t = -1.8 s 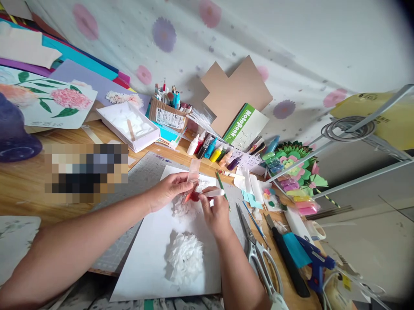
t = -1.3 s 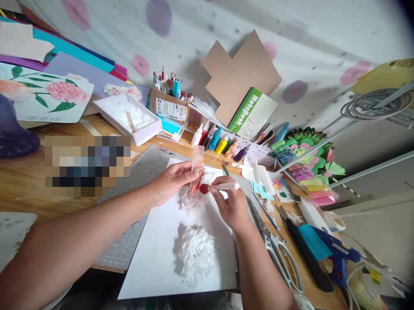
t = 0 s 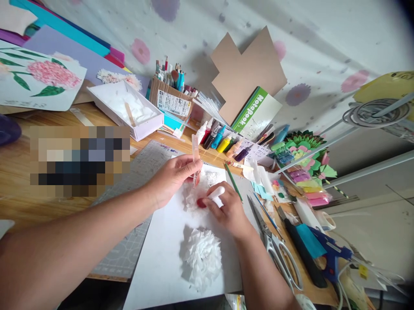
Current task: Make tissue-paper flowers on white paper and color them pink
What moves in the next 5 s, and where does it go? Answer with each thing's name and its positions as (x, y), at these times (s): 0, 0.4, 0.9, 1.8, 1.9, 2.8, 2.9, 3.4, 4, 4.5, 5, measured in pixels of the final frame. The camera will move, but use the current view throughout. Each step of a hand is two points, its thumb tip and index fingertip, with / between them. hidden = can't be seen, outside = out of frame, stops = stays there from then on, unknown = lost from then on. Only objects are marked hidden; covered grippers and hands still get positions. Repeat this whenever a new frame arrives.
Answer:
small clear-lidded color palette: (197, 168) (196, 168) (198, 170) (206, 179) (206, 180) (207, 181) (208, 182) (207, 182) (206, 178) (202, 174) (198, 172)
white-handled brush with red bristles: (212, 195) (217, 189) (217, 182) (225, 184) (231, 183) (226, 186) (224, 186) (231, 185) (227, 191) (228, 191) (221, 196)
left hand: (202, 163)/(204, 165) (203, 164)/(203, 166) (203, 162)/(204, 164) (212, 173)/(212, 169) (212, 173)/(211, 169) (216, 180)/(214, 173) (216, 180)/(214, 172) (215, 177)/(214, 171) (212, 171)/(212, 169) (209, 166)/(206, 164) (205, 164)/(205, 166)
right hand: (209, 197)/(210, 200) (213, 188)/(215, 192) (209, 184)/(210, 188) (219, 185)/(220, 191) (220, 185)/(220, 191) (218, 189)/(217, 194) (217, 190)/(216, 195) (219, 188)/(217, 193) (217, 193)/(217, 192) (218, 196)/(215, 193) (209, 202)/(211, 205)

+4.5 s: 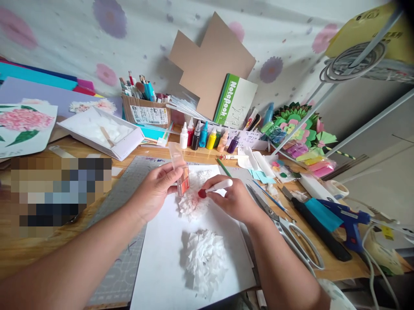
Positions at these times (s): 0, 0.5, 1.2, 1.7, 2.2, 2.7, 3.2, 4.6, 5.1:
small clear-lidded color palette: (182, 177) (179, 175) (171, 171) (173, 174) (176, 173) (186, 179) (185, 157) (178, 164) (174, 163)
white-handled brush with red bristles: (216, 187) (209, 193) (193, 189) (193, 202) (209, 175) (215, 176) (215, 145) (199, 157) (192, 164)
left hand: (185, 167)/(187, 165) (181, 166)/(186, 168) (173, 163)/(180, 167) (174, 162)/(179, 165) (176, 162)/(181, 163) (187, 169)/(190, 167) (187, 146)/(191, 146) (180, 154)/(185, 155) (178, 153)/(180, 154)
right hand: (208, 195)/(202, 193) (198, 203)/(201, 205) (185, 193)/(190, 193) (185, 208)/(188, 208) (200, 180)/(201, 181) (204, 184)/(206, 184) (210, 143)/(211, 154) (189, 157)/(189, 165) (184, 165)/(187, 171)

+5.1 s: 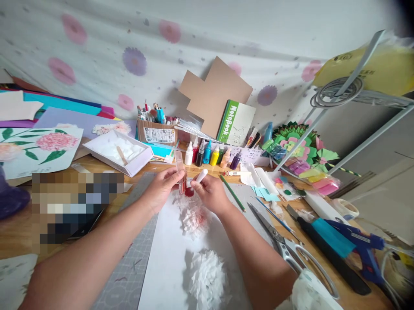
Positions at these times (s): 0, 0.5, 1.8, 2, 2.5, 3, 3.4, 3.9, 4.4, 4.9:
white-handled brush with red bristles: (197, 181) (193, 190) (203, 183) (205, 184) (208, 182) (211, 179) (200, 187) (195, 188) (189, 193) (195, 190)
left hand: (186, 171)/(187, 171) (180, 168)/(181, 175) (185, 173)/(190, 173) (183, 172)/(189, 175) (183, 173)/(189, 175) (179, 168)/(182, 169) stops
right hand: (191, 182)/(193, 188) (191, 190)/(194, 196) (197, 183)/(194, 191) (199, 182)/(197, 189) (199, 180)/(198, 187) (206, 181)/(205, 187) (197, 187)/(198, 193) (192, 190)/(191, 196) (189, 193)/(187, 199) (193, 190)/(195, 196)

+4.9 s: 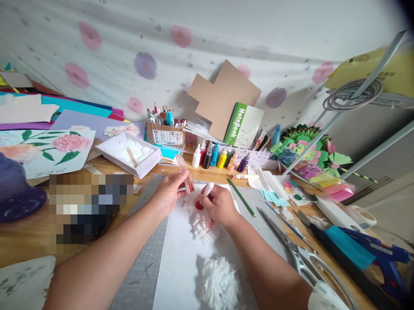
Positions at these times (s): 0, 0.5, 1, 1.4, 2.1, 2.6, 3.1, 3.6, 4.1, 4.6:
white-handled brush with red bristles: (205, 194) (201, 188) (212, 184) (212, 189) (213, 182) (212, 182) (207, 182) (210, 186) (215, 181) (206, 185)
left hand: (189, 171)/(190, 175) (187, 169)/(188, 174) (189, 172)/(190, 174) (189, 171)/(190, 173) (195, 176)/(199, 176) (196, 178)/(200, 178) (182, 167)/(184, 170) (185, 168)/(187, 171) (194, 175)/(197, 177) (188, 170)/(189, 174)
right hand: (203, 193)/(204, 200) (200, 185)/(201, 190) (209, 182)/(211, 189) (210, 187)/(212, 194) (206, 182)/(206, 188) (205, 182)/(205, 188) (203, 183)/(206, 190) (208, 183)/(211, 191) (206, 180)/(207, 188) (202, 183)/(204, 190)

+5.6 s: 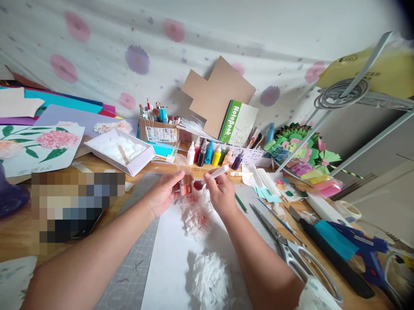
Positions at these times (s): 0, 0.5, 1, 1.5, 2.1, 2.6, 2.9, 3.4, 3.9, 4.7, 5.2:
small clear-lidded color palette: (186, 183) (186, 182) (180, 177) (180, 178) (182, 181) (174, 175) (176, 176) (175, 177) (179, 178) (175, 173) (175, 174)
white-handled brush with red bristles: (212, 176) (201, 179) (204, 182) (202, 177) (202, 178) (201, 180) (198, 189) (190, 187) (202, 182) (203, 179) (195, 183)
left hand: (187, 171)/(192, 173) (189, 173)/(193, 174) (182, 167)/(183, 168) (181, 167)/(184, 169) (184, 171)/(188, 172) (176, 163)/(178, 168) (178, 165)/(180, 169) (177, 164)/(179, 170) (180, 168)/(183, 170) (176, 163)/(179, 165) (175, 163)/(179, 167)
right hand: (203, 175)/(202, 184) (197, 178)/(198, 186) (200, 180)/(204, 190) (196, 178)/(197, 185) (194, 177)/(196, 186) (193, 183)/(193, 188) (196, 189)/(198, 196) (189, 185)/(192, 190) (198, 180)/(199, 185) (198, 181)/(198, 188) (193, 183)/(194, 189)

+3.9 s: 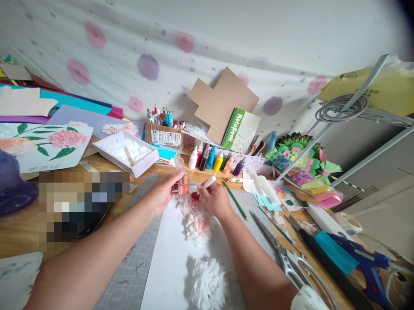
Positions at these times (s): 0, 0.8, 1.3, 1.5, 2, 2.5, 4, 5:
white-handled brush with red bristles: (204, 187) (205, 184) (198, 188) (195, 188) (210, 185) (218, 183) (197, 185) (202, 182)
right hand: (201, 184)/(201, 190) (200, 185)/(200, 193) (195, 188)/(196, 193) (191, 190)/(192, 195) (205, 185)/(207, 193) (212, 180)/(210, 187) (188, 186)/(190, 192) (200, 180)/(201, 187)

